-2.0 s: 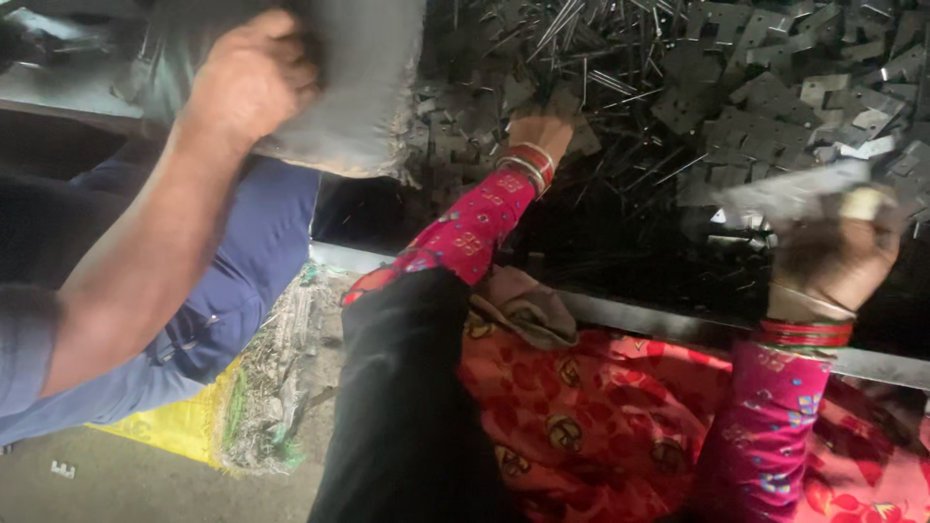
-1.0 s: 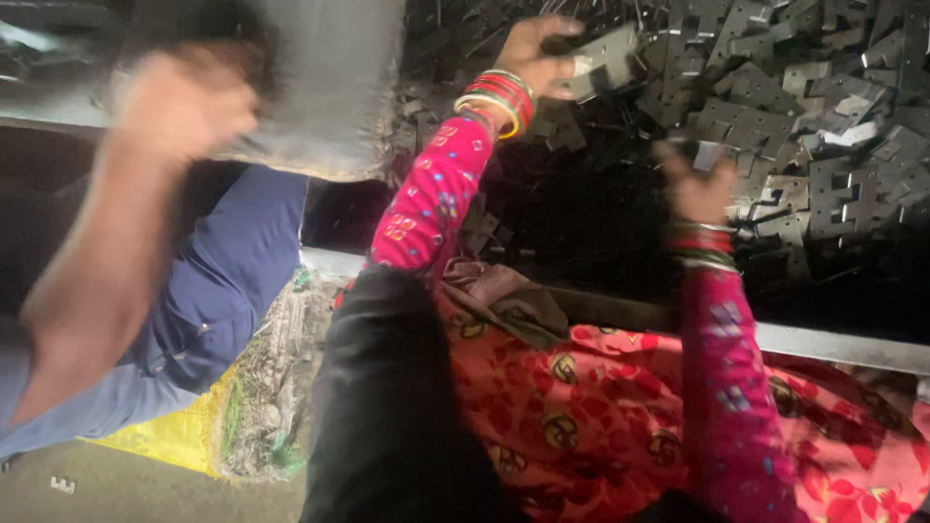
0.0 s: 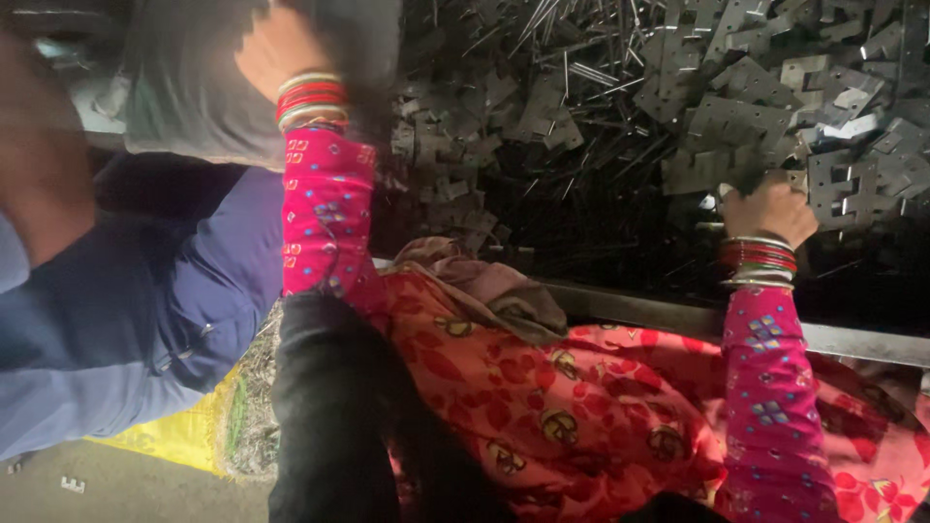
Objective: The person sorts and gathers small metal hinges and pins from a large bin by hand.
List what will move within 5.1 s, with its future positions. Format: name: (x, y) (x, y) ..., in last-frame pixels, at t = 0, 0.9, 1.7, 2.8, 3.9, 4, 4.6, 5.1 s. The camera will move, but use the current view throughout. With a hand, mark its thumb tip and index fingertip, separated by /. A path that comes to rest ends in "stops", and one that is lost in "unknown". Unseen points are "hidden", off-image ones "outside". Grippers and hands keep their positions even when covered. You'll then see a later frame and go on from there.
two-pronged bent wire rake: hidden hidden hidden (722, 108) (734, 70) (645, 55) (904, 141) (914, 191)
notched metal hinge leaf: (518, 135) (282, 50) (282, 50) (282, 50) hidden hidden hidden hidden
notched metal hinge leaf: (543, 139) (306, 55) (306, 55) (306, 55) hidden hidden hidden hidden
left hand: (310, 24)/(298, 31) (559, 115)/(561, 108) (467, 225)/(469, 207) (747, 121)/(791, 90) (786, 140)/(803, 123) (736, 107)/(753, 63) outside (872, 216)/(894, 171)
right hand: (726, 193)/(772, 198) (757, 150)/(805, 135) (877, 240)/(892, 221) (857, 130)/(827, 141) (787, 157)/(786, 147) (757, 114)/(759, 109) outside (885, 214)/(899, 211)

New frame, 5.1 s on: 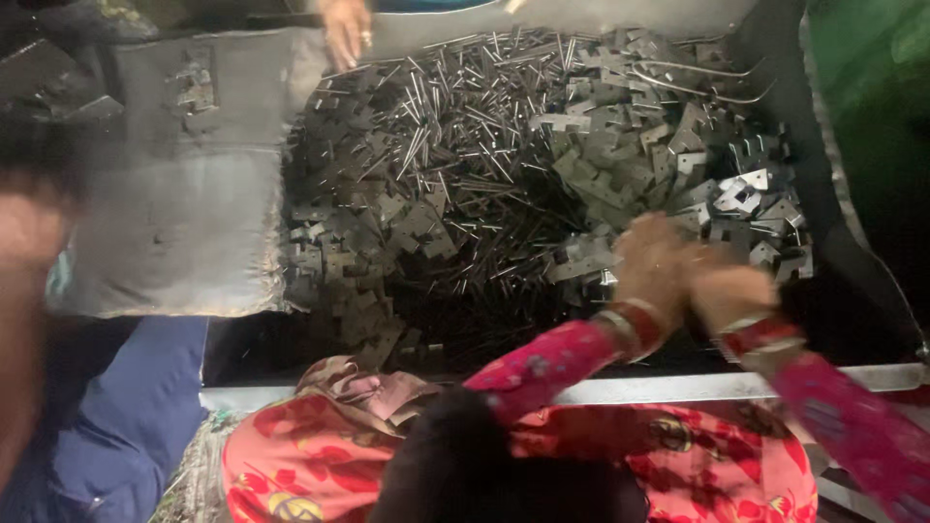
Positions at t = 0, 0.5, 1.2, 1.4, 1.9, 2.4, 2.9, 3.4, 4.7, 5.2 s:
two-pronged bent wire rake: (711, 258) (730, 294) (691, 311) (684, 310) (663, 291) (401, 205) (411, 197) (371, 252) (374, 278) hidden
left hand: (685, 283)/(688, 248) (822, 375)/(837, 314) (710, 461)/(739, 405) (680, 467)/(707, 422) (598, 438)/(587, 384) (418, 270)/(411, 268) (378, 228)/(378, 193) (340, 280)/(339, 256) (342, 306)/(332, 287) (294, 325)/(281, 317)
right hand: (697, 277)/(706, 274) (829, 378)/(845, 359) (731, 384)/(752, 368) (725, 372)/(744, 359) (654, 361)/(674, 352) (562, 349)/(579, 340) (567, 345)/(585, 350) (563, 345)/(584, 353) stops

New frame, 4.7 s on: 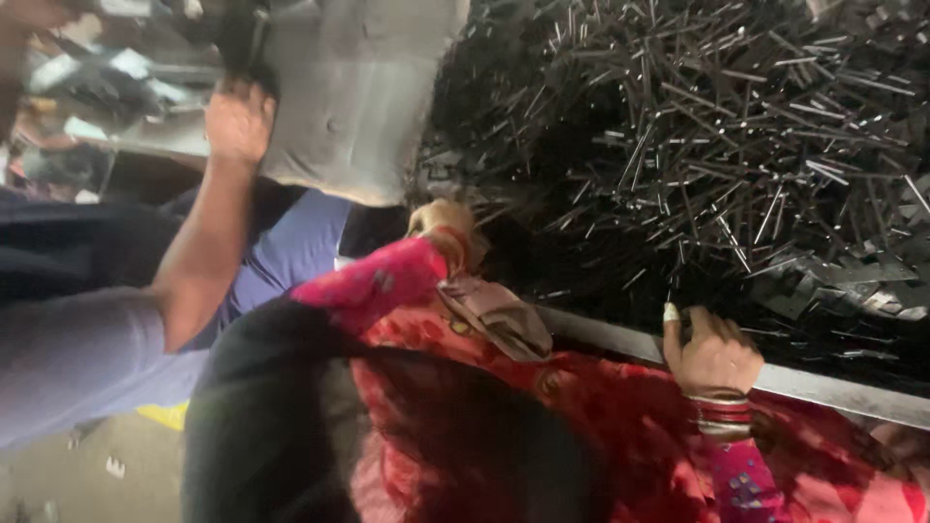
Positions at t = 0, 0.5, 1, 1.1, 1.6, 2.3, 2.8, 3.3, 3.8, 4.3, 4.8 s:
two-pronged bent wire rake: (488, 211) hidden hidden hidden (537, 128) (639, 151) (578, 259) (653, 129) (537, 199) (574, 260) (731, 171)
left hand: (455, 231)/(449, 212) (412, 240)/(402, 231) (443, 253)/(434, 245) (432, 255)/(423, 249) (477, 169)/(470, 158) (601, 177)/(606, 132) (526, 274)/(534, 231) (592, 148)/(609, 112) (486, 218)/(496, 186) (514, 285)/(534, 242) (653, 181)/(682, 143)

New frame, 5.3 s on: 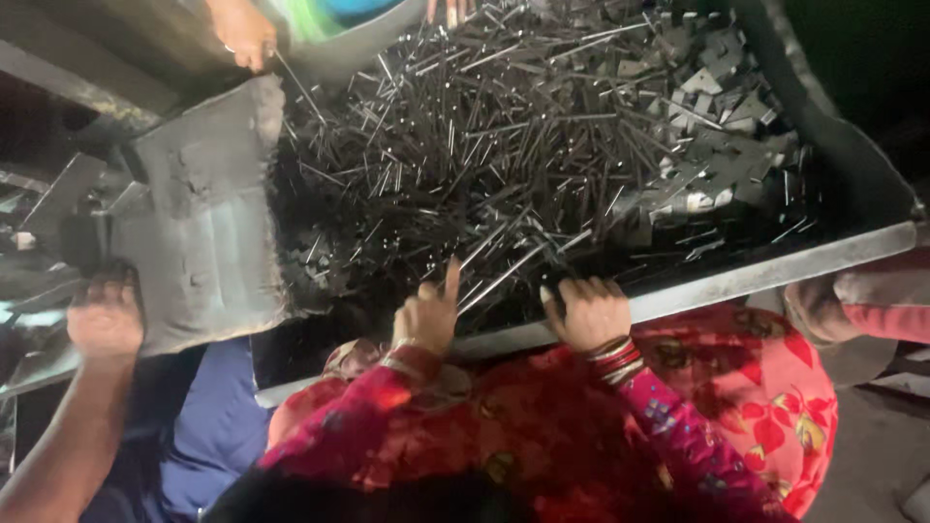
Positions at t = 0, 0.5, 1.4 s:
two-pronged bent wire rake: (503, 261) (522, 267) (642, 91)
left hand: (438, 303)/(450, 261) (449, 297)/(471, 252) (460, 257)/(467, 219)

